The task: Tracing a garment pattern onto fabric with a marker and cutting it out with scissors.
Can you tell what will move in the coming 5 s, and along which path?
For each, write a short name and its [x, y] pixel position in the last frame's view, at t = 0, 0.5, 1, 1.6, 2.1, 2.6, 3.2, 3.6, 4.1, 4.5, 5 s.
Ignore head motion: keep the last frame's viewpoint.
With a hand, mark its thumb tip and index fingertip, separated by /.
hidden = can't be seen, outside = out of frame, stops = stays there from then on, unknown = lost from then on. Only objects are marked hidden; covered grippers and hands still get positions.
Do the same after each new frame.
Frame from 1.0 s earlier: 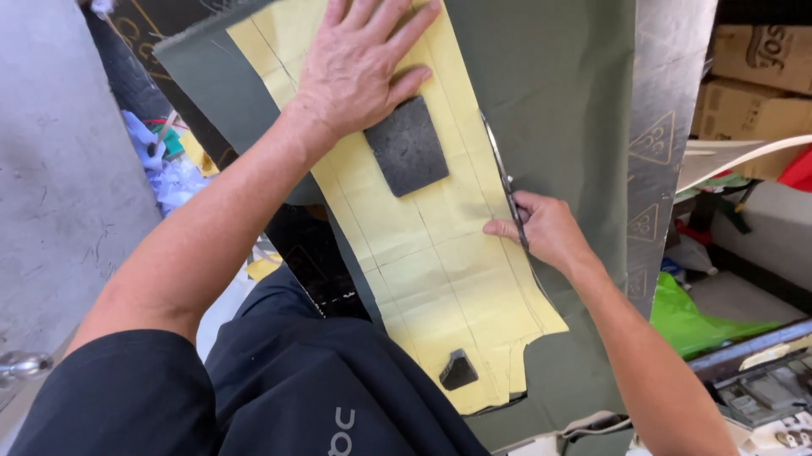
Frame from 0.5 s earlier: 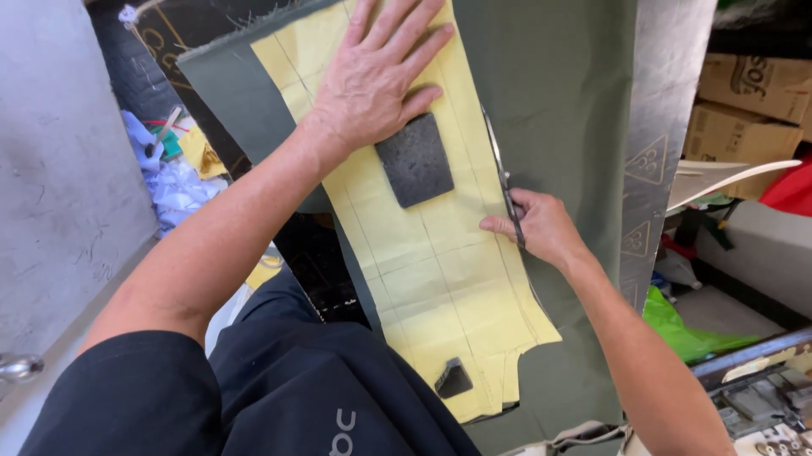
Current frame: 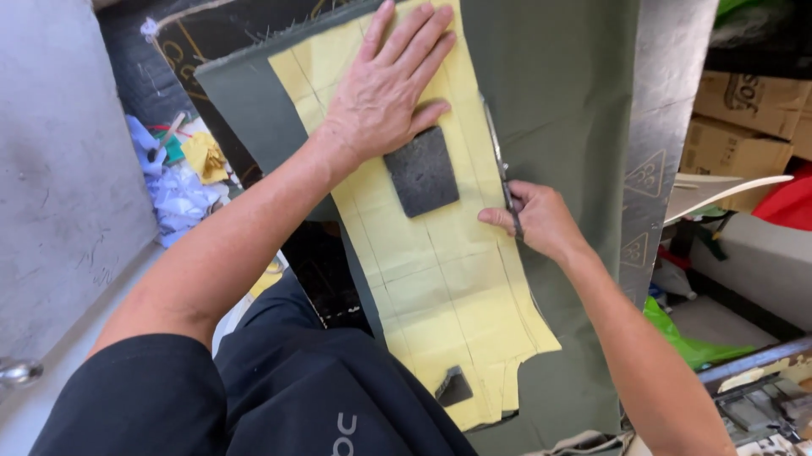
large tailor's scissors: [502, 172] [495, 153] [490, 126] [489, 132] [474, 88] [468, 67] [499, 206] [484, 425] [530, 400] [561, 369] [573, 361]
olive green and beige fabric offcut: [558, 114] [558, 114] [558, 114] [558, 114] [558, 114] [558, 114] [558, 114] [547, 161] [598, 250] [587, 247] [587, 247]
left hand: [453, 107]/[454, 30] [453, 110]/[453, 28] [451, 106]/[452, 26] [453, 106]/[454, 21] [450, 101]/[448, 17] [449, 98]/[449, 17] [478, 34]/outside [536, 66]/outside [589, 332]/[610, 314] [582, 333]/[605, 314] [581, 333]/[605, 315]
right hand: [478, 213]/[507, 216] [469, 194]/[500, 200] [459, 177]/[487, 180] [461, 171]/[485, 178] [438, 130]/[476, 142] [430, 110]/[467, 134] [449, 240]/[477, 248] [463, 423]/[452, 424] [518, 403]/[502, 413] [556, 369]/[529, 366] [570, 355]/[546, 364]

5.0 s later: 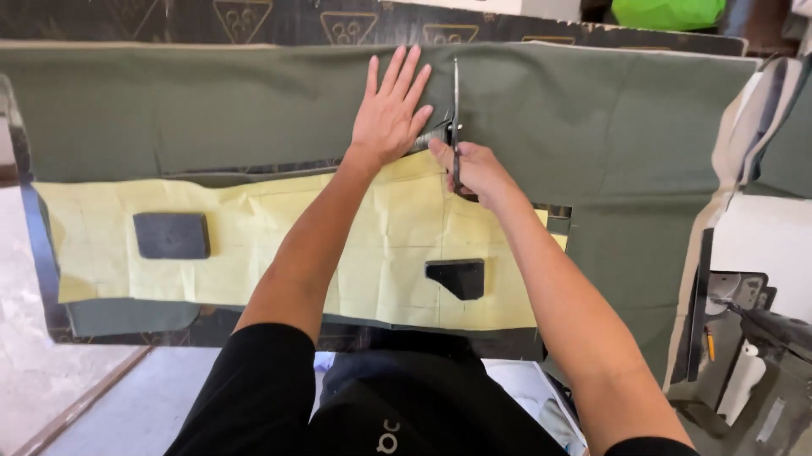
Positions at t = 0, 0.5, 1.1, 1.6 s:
large tailor's scissors: [455, 127] [456, 100] [451, 99] [515, 221]
olive green and beige fabric offcut: [235, 108] [235, 108] [235, 108] [126, 82]
left hand: [435, 100]/[432, 57] [434, 107]/[428, 62] [426, 118]/[423, 78] [22, 92]/outside
right hand: [432, 132]/[450, 161] [428, 114]/[449, 141] [424, 108]/[440, 135] [498, 232]/[490, 243]

